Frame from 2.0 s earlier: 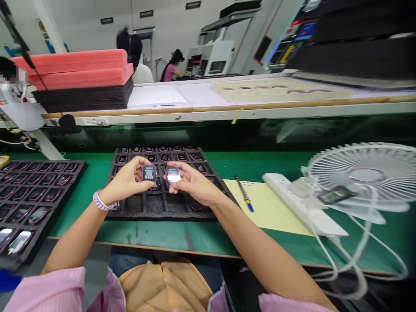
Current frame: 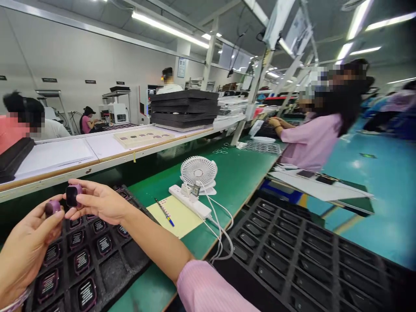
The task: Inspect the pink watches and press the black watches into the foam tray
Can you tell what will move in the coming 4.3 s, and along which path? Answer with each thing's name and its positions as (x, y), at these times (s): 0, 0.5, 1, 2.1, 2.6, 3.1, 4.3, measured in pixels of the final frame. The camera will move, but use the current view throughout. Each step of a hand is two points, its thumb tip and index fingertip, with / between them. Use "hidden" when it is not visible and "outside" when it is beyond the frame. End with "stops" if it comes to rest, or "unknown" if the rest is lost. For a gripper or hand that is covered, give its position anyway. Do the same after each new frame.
pink smartwatch: (86, 227) (52, 212) (50, 214) (46, 215) (46, 215) (49, 215) (58, 211)
pink smartwatch: (73, 195) (70, 205) (74, 207) (68, 211) (73, 207) (70, 212) (80, 205)
right hand: (72, 199)/(67, 182) (72, 210)/(66, 191) (75, 205)/(66, 193) (74, 211)/(64, 195) (76, 208)/(67, 193) (73, 211)/(66, 197) (77, 202)/(78, 194)

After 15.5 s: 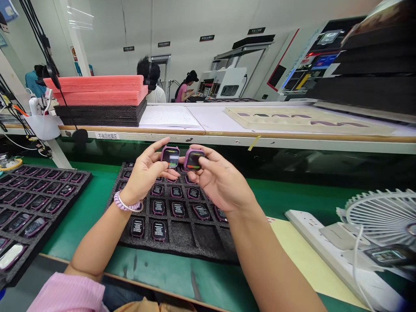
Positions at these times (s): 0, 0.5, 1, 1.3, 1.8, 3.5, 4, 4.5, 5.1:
pink smartwatch: (171, 156) (161, 150) (150, 144) (152, 145) (163, 152) hidden hidden (151, 181) (184, 234)
pink smartwatch: (194, 159) (198, 156) (205, 153) (202, 154) (198, 156) hidden hidden hidden (238, 240)
left hand: (170, 164)/(171, 139) (166, 160)/(163, 133) (162, 152)/(151, 128) (167, 153)/(154, 129) (173, 162)/(165, 139) unknown
right hand: (197, 158)/(192, 148) (205, 150)/(198, 145) (202, 162)/(204, 143) (198, 162)/(200, 143) (198, 159)/(197, 145) unknown

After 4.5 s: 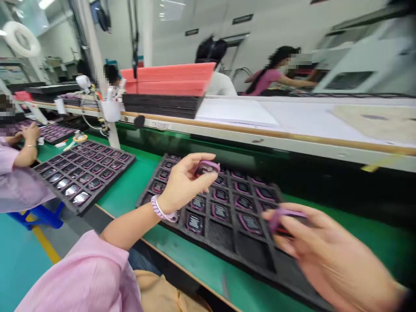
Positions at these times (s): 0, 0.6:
pink smartwatch: (207, 169) (225, 234)
left hand: (214, 174)/(210, 157) (226, 244)/(225, 226)

